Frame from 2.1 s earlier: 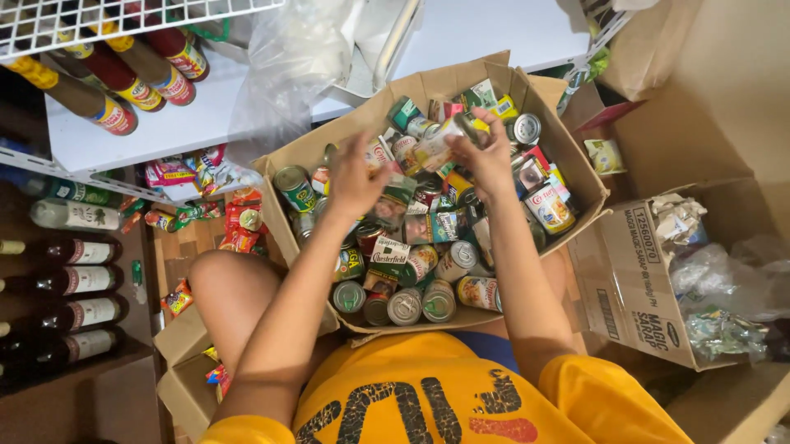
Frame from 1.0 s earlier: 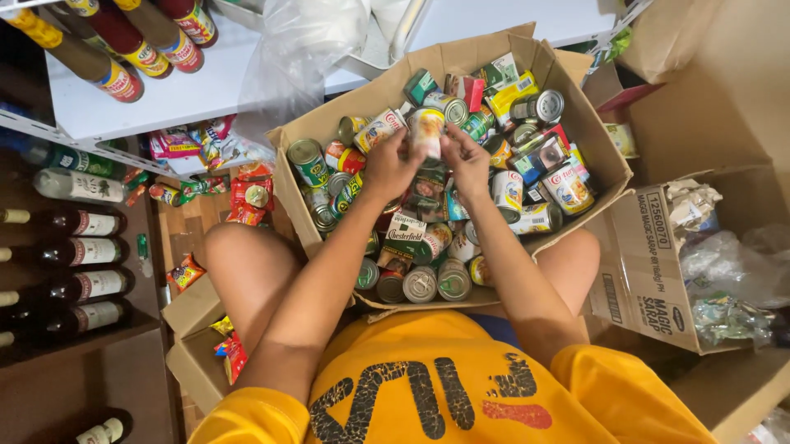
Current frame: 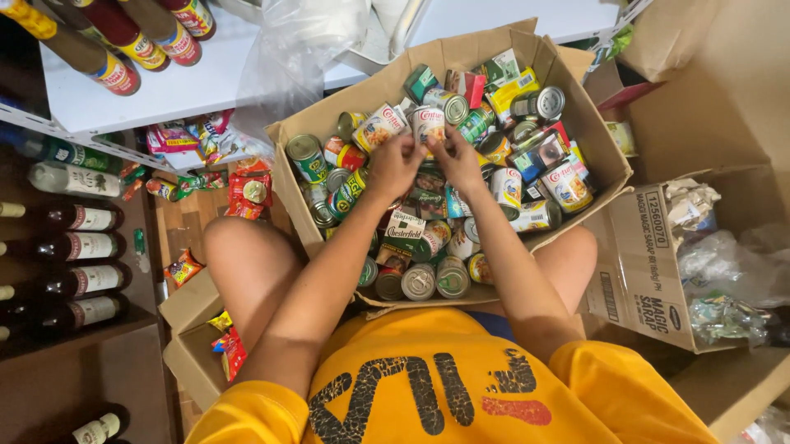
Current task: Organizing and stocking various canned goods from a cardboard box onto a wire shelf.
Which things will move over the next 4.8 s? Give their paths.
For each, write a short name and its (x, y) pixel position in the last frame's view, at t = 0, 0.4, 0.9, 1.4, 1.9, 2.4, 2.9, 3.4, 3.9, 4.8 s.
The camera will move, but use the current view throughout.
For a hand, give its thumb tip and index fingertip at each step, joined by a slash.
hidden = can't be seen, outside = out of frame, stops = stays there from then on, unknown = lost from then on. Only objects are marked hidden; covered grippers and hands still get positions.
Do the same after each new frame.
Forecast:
white Century Tuna can: (428, 127) (425, 130) (418, 116) (399, 107) outside outside outside outside outside outside
left hand: (425, 148)/(416, 143) (419, 149)/(413, 142) (411, 138)/(410, 125) (399, 132)/(398, 117) outside outside outside outside outside outside
right hand: (430, 139)/(433, 125) (440, 143)/(437, 133) (427, 137)/(427, 116) (405, 135)/(411, 104) outside outside outside outside outside outside

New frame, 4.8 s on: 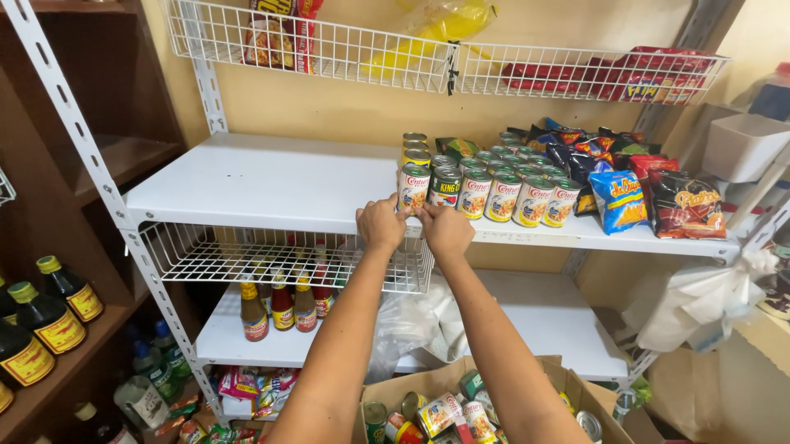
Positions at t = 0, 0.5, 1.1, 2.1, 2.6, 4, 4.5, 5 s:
white Century Tuna can: (479, 422) (479, 422) (479, 422) (483, 406) (486, 409) (474, 400) (431, 305) (401, 216)
left hand: (410, 210)/(401, 199) (410, 208)/(400, 198) (412, 267)/(405, 249) (476, 399)/(481, 387) (478, 423)/(477, 414) (471, 413)/(467, 396) (431, 316)/(424, 293) (401, 232)/(393, 199)
right hand: (416, 209)/(427, 207) (417, 209)/(428, 208) (471, 298)/(466, 296) (483, 429)/(494, 420) (482, 426)/(497, 420) (479, 417)/(477, 402) (435, 318)/(439, 298) (402, 236)/(413, 204)

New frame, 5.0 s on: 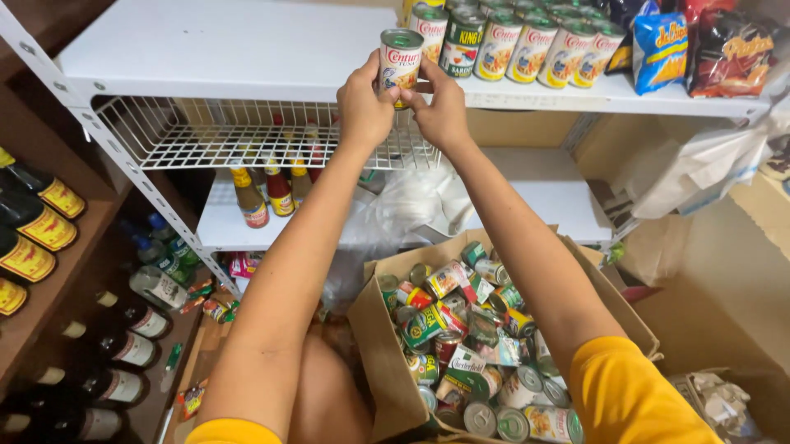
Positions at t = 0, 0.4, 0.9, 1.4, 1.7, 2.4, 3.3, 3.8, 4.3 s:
white Century Tuna can: (400, 65) (381, 42) (370, 32) (368, 36) (367, 26) (374, 7) stops
white Century Tuna can: (447, 279) (447, 279) (447, 279) (447, 279) (447, 279) (447, 279) (447, 279) (449, 263) (452, 260)
left hand: (399, 90)/(388, 47) (384, 73)/(369, 34) (376, 63)/(363, 45) (374, 68)/(362, 46) (375, 63)/(363, 44) (367, 79)/(357, 49) (433, 254)/(430, 247) (451, 263)/(439, 250) (452, 260)/(441, 254)
right hand: (400, 94)/(411, 54) (390, 77)/(401, 42) (382, 71)/(399, 67) (378, 71)/(394, 72) (378, 68)/(393, 74) (419, 109)/(422, 94) (455, 276)/(464, 269) (450, 274)/(457, 279) (451, 274)/(458, 276)

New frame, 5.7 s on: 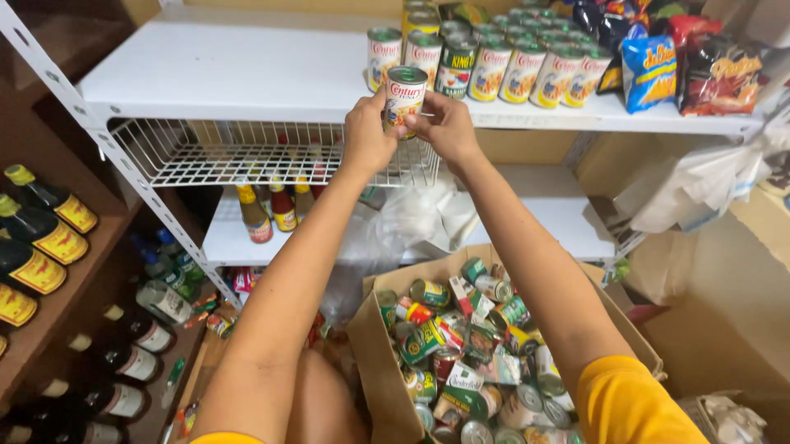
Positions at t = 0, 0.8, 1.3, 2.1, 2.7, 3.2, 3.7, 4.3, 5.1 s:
white Century Tuna can: (405, 99) (385, 67) (380, 59) (378, 62) (377, 55) (384, 58) hidden hidden hidden
left hand: (406, 130)/(392, 87) (383, 99)/(367, 73) (381, 90)/(364, 82) (382, 91)/(365, 86) (386, 86)/(367, 75) (405, 174)/(401, 154) (444, 281)/(442, 270) (434, 291)/(422, 266) (452, 290)/(425, 275)
right hand: (407, 119)/(407, 95) (391, 88)/(397, 75) (386, 85)/(396, 74) (383, 85)/(391, 88) (386, 82)/(394, 89) (439, 205)/(438, 191) (487, 294)/(483, 285) (468, 290)/(473, 278) (453, 299)/(459, 270)

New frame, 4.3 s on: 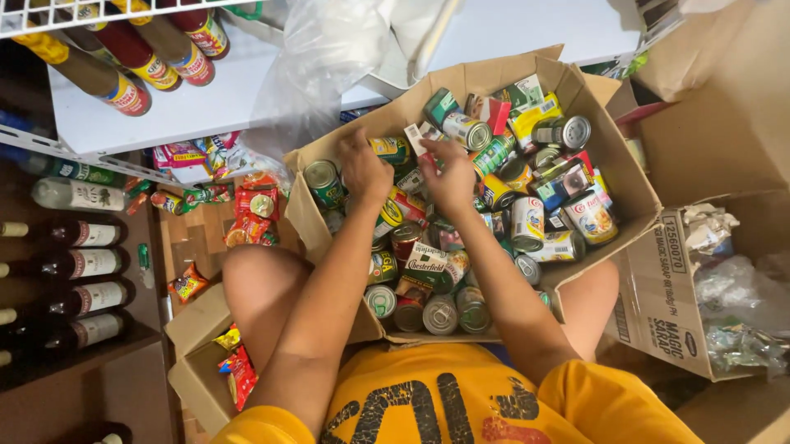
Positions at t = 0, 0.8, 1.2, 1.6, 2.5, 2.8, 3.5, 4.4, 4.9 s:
green and yellow Mega sardines can: (389, 149) (387, 152) (400, 150) (412, 180) (423, 188) (416, 192) (405, 190) (418, 181) outside
left hand: (381, 161)/(361, 129) (403, 159)/(366, 141) (415, 171)/(392, 140) (388, 186)/(391, 172) (412, 214)/(406, 176) (417, 225)/(405, 176) (416, 226)/(406, 184) (414, 215)/(407, 178) (371, 48)/outside
right hand: (422, 158)/(428, 141) (405, 168)/(412, 129) (428, 148)/(431, 133) (428, 192)/(423, 165) (443, 202)/(442, 170) (438, 211)/(442, 173) (422, 218)/(421, 193) (427, 208)/(432, 177) (380, 31)/outside

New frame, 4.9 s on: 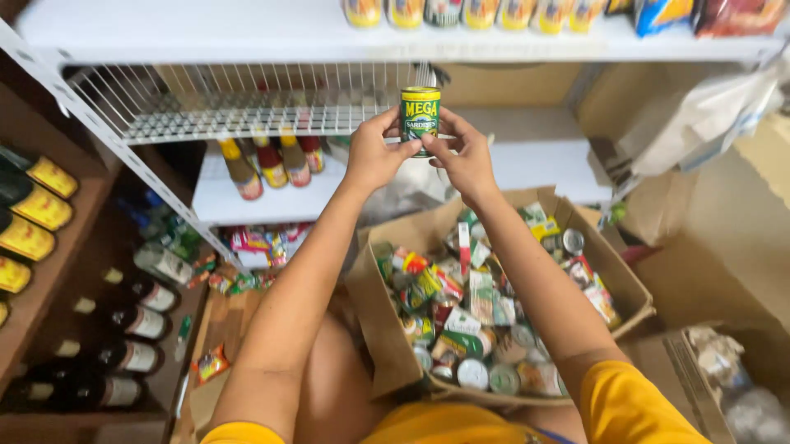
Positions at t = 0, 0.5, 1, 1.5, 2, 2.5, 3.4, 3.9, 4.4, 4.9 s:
green and yellow Mega sardines can: (420, 118) (364, 11) outside outside outside outside outside hidden hidden hidden
white-labelled can with silver lid: (483, 227) (483, 227) (483, 227) (483, 227) (483, 227) (483, 227) (483, 227) (483, 227) (484, 210) (481, 220)
left hand: (420, 145)/(411, 105) (362, 45)/outside (348, 26)/outside (341, 24)/(324, 1) (345, 17)/outside (347, 16)/(337, 9) (418, 162)/(416, 144) (447, 241)/(446, 229) (438, 234)/(438, 233) (457, 227)/(453, 233)
right hand: (425, 138)/(435, 108) (372, 37)/outside (356, 16)/outside (349, 17)/(365, 10) (351, 8)/(364, 15) (353, 9)/(367, 16) (445, 201)/(442, 195) (471, 248)/(469, 247) (478, 233)/(487, 215) (473, 230)/(491, 211)

